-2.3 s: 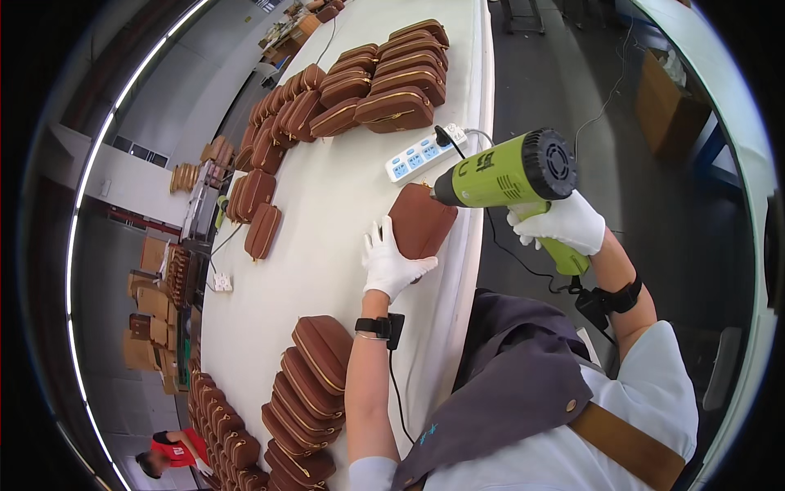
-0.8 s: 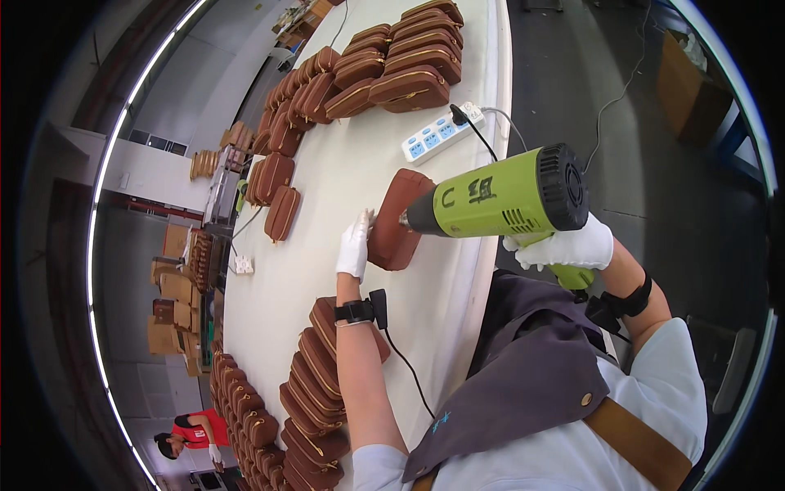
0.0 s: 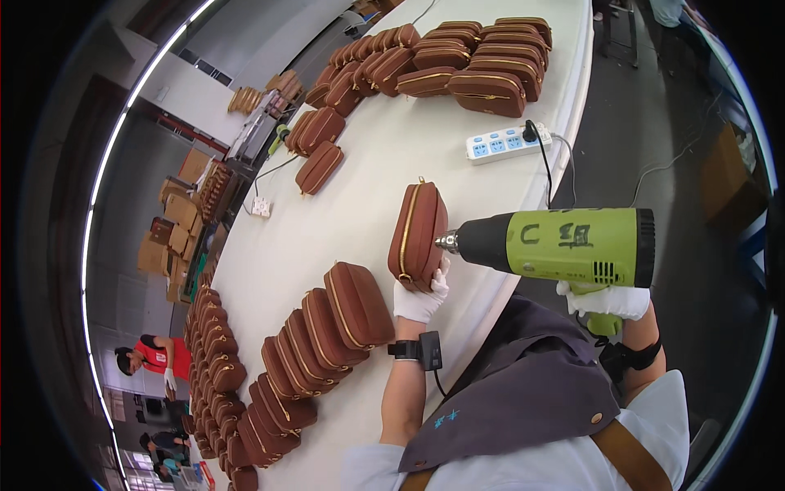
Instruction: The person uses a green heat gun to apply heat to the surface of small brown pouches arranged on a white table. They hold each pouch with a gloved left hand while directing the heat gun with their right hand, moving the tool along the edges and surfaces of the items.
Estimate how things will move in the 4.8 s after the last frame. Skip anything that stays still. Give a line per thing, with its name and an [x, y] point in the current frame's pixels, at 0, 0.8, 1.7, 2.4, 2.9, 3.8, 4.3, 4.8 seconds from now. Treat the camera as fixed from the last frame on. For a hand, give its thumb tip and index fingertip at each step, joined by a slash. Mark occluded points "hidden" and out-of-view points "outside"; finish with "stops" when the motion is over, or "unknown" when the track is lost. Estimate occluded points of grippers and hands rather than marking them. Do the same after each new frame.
green heat gun: [554, 244] [561, 208] [578, 232] [580, 224] [587, 238] stops
brown zippered pouch: [418, 234] [380, 279] stops
brown zippered pouch: [487, 93] [487, 93] [499, 96] [434, 208] [441, 205] [442, 205] [446, 208] [447, 209]
left hand: [404, 259]/[428, 248] [447, 246]/[462, 236] [509, 107]/[489, 77] [411, 187]/[402, 196] [459, 243]/[419, 195] [433, 213]/[429, 192] [471, 251]/[435, 196] [446, 222]/[441, 208]
right hand: [570, 302]/[562, 269] [569, 268]/[565, 238] [578, 279]/[574, 256] [584, 275]/[578, 258] [592, 291]/[587, 261] stops

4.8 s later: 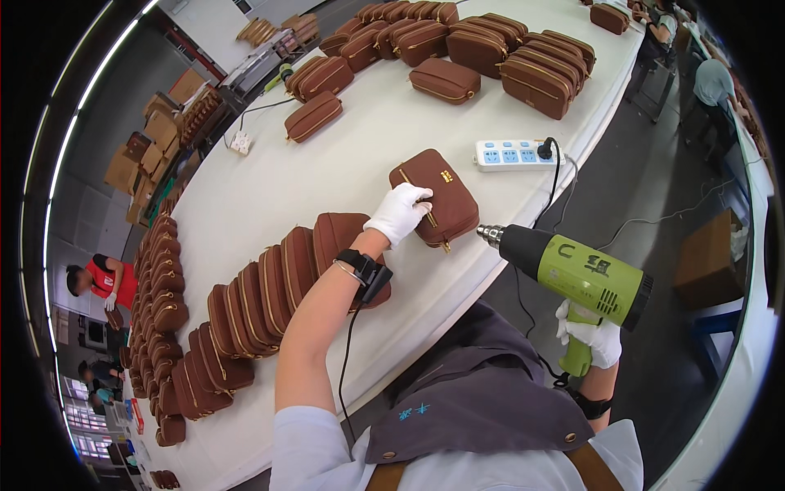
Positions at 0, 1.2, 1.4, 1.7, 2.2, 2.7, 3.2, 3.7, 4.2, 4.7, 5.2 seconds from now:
green heat gun: [574, 271] [572, 274] [571, 272] [572, 273] [576, 274] [587, 269] [578, 226] [523, 152] [571, 210] [527, 242] [534, 209]
left hand: [430, 209]/[428, 193] [448, 227]/[420, 181] [447, 227]/[424, 185] [450, 228]/[430, 171] [444, 226]/[416, 162] [421, 240]/[434, 189] [468, 259]/[451, 241] [440, 207]/[395, 203] [425, 212]/[366, 184] [427, 224]/[373, 190] [421, 223]/[373, 190]
right hand: [564, 326]/[568, 297] [565, 329]/[566, 306] [564, 329]/[565, 305] [564, 331]/[565, 307] [566, 329]/[569, 301] [572, 324]/[578, 292] [575, 286]/[565, 248] [529, 196]/[517, 174] [551, 276]/[552, 239] [529, 305]/[528, 272] [530, 268]/[529, 245]

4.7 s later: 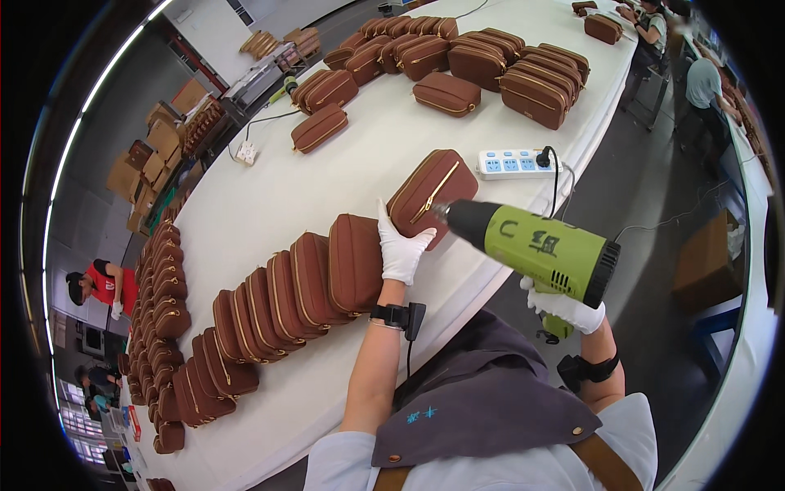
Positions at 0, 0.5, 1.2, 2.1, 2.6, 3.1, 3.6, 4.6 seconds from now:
green heat gun: [530, 242] [535, 211] [527, 270] [519, 230] [546, 193] [550, 190] [560, 226] [522, 281]
left hand: [433, 231]/[380, 198] [427, 229]/[380, 198] [410, 215]/[377, 203] [412, 237]/[379, 208] [413, 240]/[381, 207] [412, 241]/[381, 206] [409, 241]/[379, 206] [411, 232]/[381, 209]
right hand: [534, 301]/[532, 270] [534, 266]/[531, 244] [534, 313]/[533, 290] [521, 285]/[520, 266] [539, 243]/[539, 224] [545, 240]/[543, 222] [556, 274]/[554, 258] [526, 326]/[524, 305]

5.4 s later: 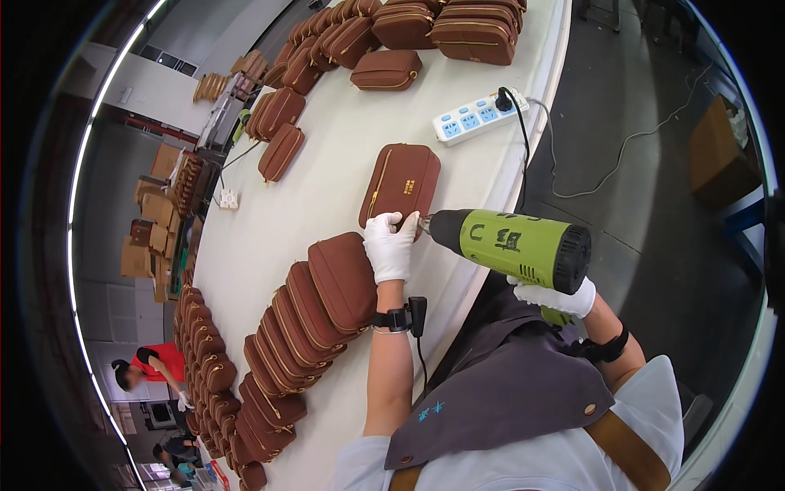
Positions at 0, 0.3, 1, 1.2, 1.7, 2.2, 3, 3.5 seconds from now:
green heat gun: [503, 243] [510, 234] [523, 211] [536, 189] [578, 195] [560, 234] [574, 228] [576, 229]
brown zippered pouch: [400, 190] [400, 191] [402, 194] [407, 191] [411, 160] [400, 185] [404, 197] [405, 200]
left hand: [411, 216]/[398, 217] [413, 225]/[399, 224] [381, 176]/[361, 176] [431, 173]/[385, 137] [427, 179]/[373, 110] [423, 221]/[358, 155] [406, 183]/[365, 175] [395, 175]/[371, 184]
right hand: [522, 294]/[516, 269] [523, 288]/[516, 261] [533, 265]/[529, 248] [536, 246]/[534, 228] [569, 259]/[568, 235] [597, 278]/[576, 243] [602, 291]/[589, 240] [595, 282]/[583, 256]

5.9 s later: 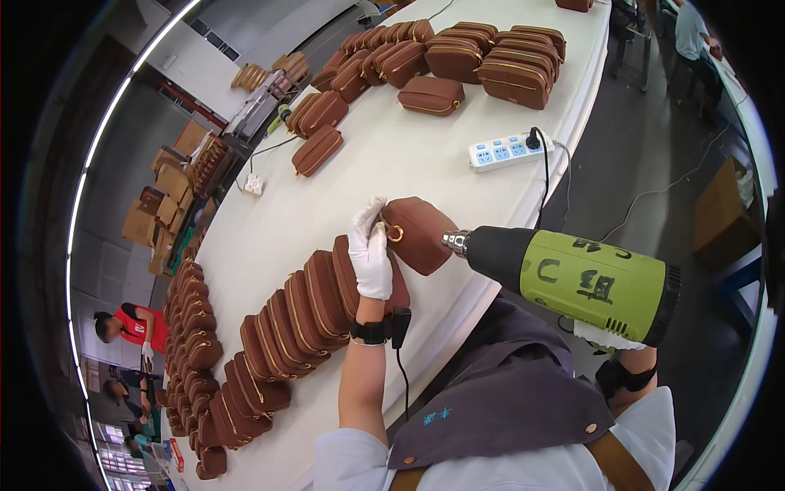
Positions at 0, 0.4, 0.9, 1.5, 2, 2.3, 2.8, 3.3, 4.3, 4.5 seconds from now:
green heat gun: [572, 274] [547, 284] [558, 270] [557, 255] [535, 243] [563, 220] [578, 235] [572, 246] [601, 245] [601, 250]
brown zippered pouch: [418, 234] [414, 244] [447, 241] [445, 242] [445, 242] [457, 241] [461, 249] [452, 248] [427, 209] [422, 214]
left hand: [376, 225]/[378, 210] [376, 236]/[371, 226] [433, 246]/[407, 230] [394, 219]/[392, 214] [354, 224]/[362, 215] [464, 206]/[436, 190] [481, 210]/[466, 190] [419, 223]/[405, 211] [399, 227]/[422, 236] [390, 233]/[417, 234]
right hand: [582, 324]/[581, 286] [563, 336]/[563, 306] [567, 323]/[566, 294] [569, 309]/[566, 278] [551, 296]/[546, 267] [572, 278]/[568, 251] [584, 290]/[582, 259] [584, 302]/[585, 265] [593, 306]/[593, 284] [603, 305]/[599, 276]

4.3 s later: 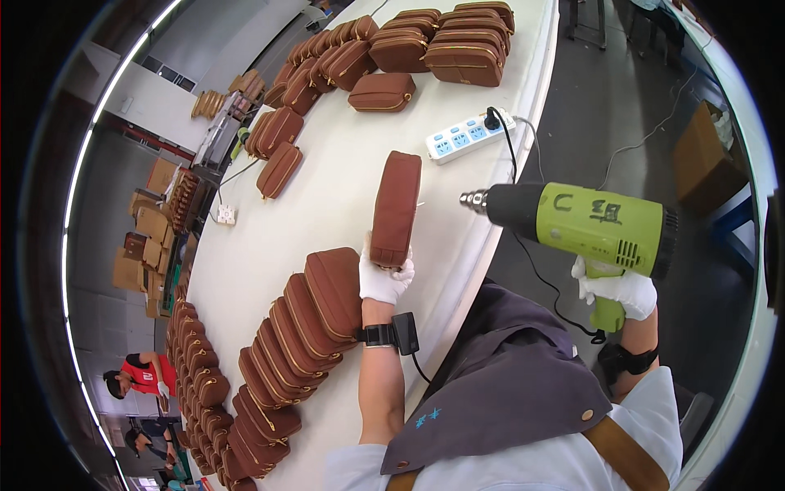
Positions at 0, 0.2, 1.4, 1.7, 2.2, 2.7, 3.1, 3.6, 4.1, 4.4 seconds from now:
green heat gun: [581, 222] [583, 228] [552, 226] [540, 239] [550, 195] [530, 199] [534, 206] [521, 215] [548, 228] [554, 214]
brown zippered pouch: [396, 209] [392, 214] [413, 223] [415, 224] [416, 233] [416, 237] [407, 232] [389, 237] [402, 229] [368, 239]
left hand: [370, 232]/[396, 238] [362, 240]/[389, 237] [413, 255]/[360, 225] [412, 258]/[353, 230] [420, 276]/[362, 249] [424, 276]/[361, 257] [426, 269]/[361, 256] [387, 253]/[363, 253] [369, 262]/[395, 251] [383, 274]/[352, 276]
right hand: [582, 288]/[579, 265] [592, 286]/[584, 255] [563, 292]/[559, 248] [557, 303]/[551, 261] [562, 261]/[555, 231] [551, 266]/[540, 235] [552, 279]/[544, 228] [535, 283]/[525, 259] [558, 291]/[550, 264] [560, 279]/[553, 251]

